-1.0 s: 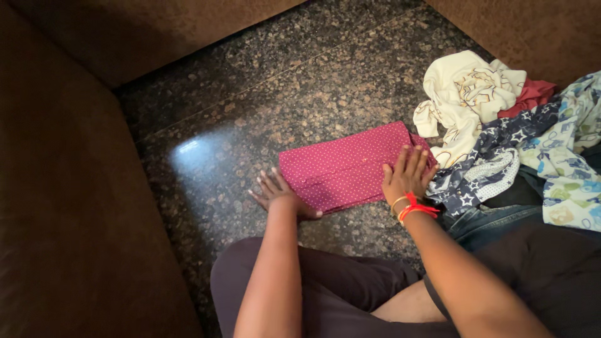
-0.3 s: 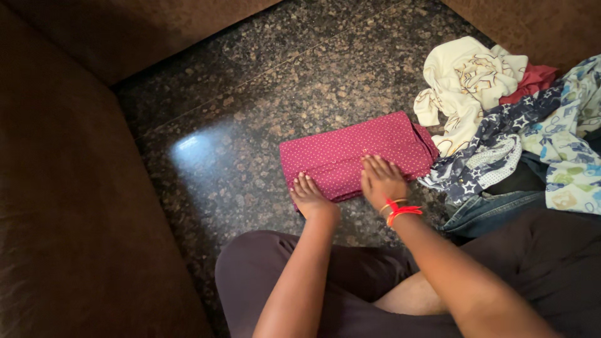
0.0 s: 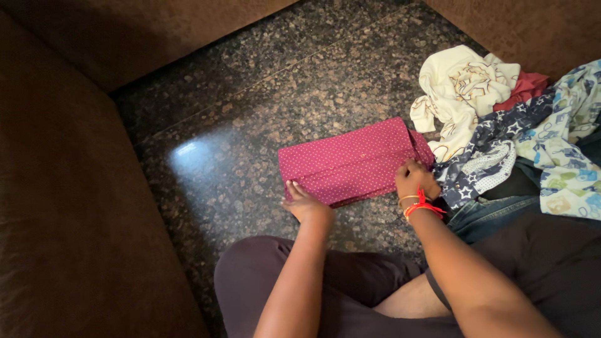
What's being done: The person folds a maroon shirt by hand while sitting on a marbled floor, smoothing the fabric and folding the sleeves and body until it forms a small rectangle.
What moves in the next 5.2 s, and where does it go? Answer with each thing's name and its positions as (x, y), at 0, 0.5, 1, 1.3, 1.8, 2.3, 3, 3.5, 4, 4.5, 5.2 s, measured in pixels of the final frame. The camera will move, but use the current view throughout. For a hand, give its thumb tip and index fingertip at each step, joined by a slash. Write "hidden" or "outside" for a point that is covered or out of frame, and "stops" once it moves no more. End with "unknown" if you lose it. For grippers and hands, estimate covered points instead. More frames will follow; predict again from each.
maroon dotted shirt: (353, 163) (357, 158) (355, 163) (361, 160) (325, 132) (323, 153) (322, 159) stops
left hand: (326, 209)/(305, 191) (321, 190)/(306, 153) (306, 164)/(273, 163) (266, 141)/(301, 157) (234, 131)/(258, 130) (240, 129)/(228, 117) (343, 197)/(319, 167) (328, 216)/(283, 183) (308, 211)/(274, 193) (346, 190)/(316, 165) (314, 181)/(278, 187)
right hand: (405, 167)/(408, 166) (342, 166)/(348, 144) (360, 153)/(371, 141) (294, 184)/(317, 143) (312, 111)/(321, 107) (390, 135)/(381, 134) (347, 191)/(347, 168) (371, 183)/(390, 165) (378, 181)/(395, 163) stops

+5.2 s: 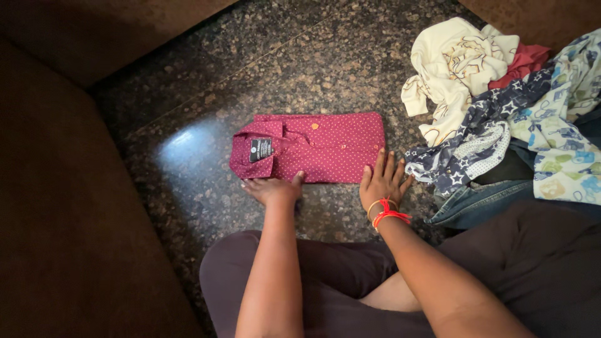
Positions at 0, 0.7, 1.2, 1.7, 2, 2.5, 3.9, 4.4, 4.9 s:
maroon dotted shirt: (310, 148) (310, 148) (310, 148) (310, 148) (307, 149) (304, 143) (310, 154) (394, 190) (353, 175)
left hand: (301, 172)/(264, 178) (325, 174)/(325, 150) (316, 176)/(271, 169) (303, 171)/(268, 177) (298, 172)/(274, 173) (334, 139)/(326, 117) (294, 148)/(312, 138) (303, 147)/(330, 130) (265, 116)/(293, 101)
right hand: (367, 169)/(384, 149) (367, 168)/(384, 149) (366, 169)/(383, 149) (366, 169)/(382, 150) (364, 170)/(382, 150) (344, 147)/(348, 124) (357, 151)/(349, 151) (465, 261)/(455, 238) (406, 222)/(401, 208)

